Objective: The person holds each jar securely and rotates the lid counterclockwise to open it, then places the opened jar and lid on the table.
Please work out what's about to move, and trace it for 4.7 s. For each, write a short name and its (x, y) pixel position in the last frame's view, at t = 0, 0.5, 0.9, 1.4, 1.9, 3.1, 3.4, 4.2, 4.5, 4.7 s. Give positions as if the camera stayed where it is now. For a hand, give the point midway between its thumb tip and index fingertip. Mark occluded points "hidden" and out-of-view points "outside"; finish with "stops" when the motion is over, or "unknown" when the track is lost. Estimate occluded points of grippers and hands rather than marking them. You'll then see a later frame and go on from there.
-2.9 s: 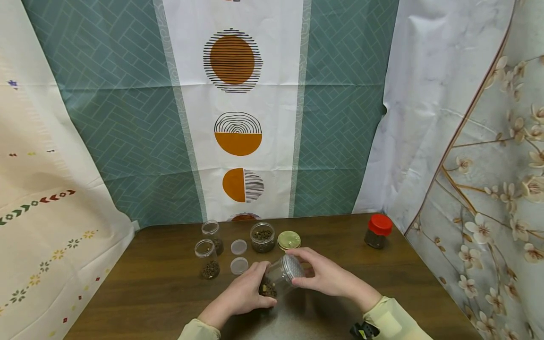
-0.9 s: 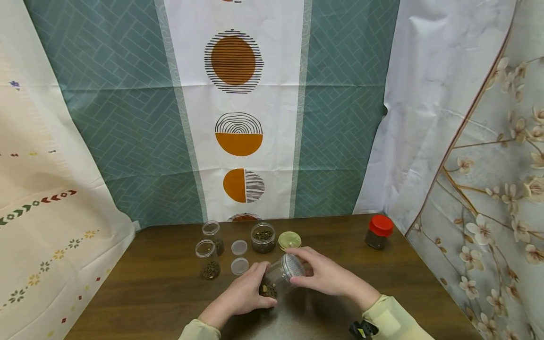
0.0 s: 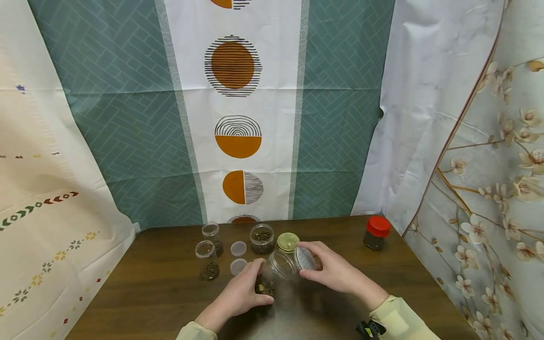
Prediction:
large clear jar with dried tea: (275, 275) (268, 270) (269, 263) (268, 257) (267, 255) stops
white checkered lid: (304, 261) (307, 261) (302, 262) (296, 264) (291, 265) stops
left hand: (267, 282) (264, 277) (264, 271) (264, 268) (264, 266) (262, 262) (261, 261) (261, 261) (260, 263) (258, 259)
right hand: (295, 259) (298, 260) (295, 262) (290, 266) (286, 268) stops

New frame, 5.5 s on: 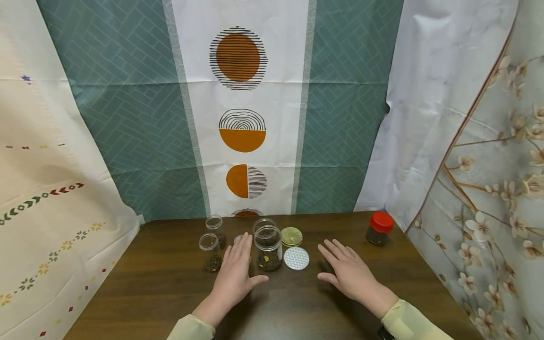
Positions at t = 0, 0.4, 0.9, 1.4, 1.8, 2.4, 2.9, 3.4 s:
left hand: (256, 257) (266, 260) (279, 267) unknown
right hand: (317, 262) (335, 256) (351, 246) (360, 238) (364, 233) (368, 233) (373, 231) (370, 236)

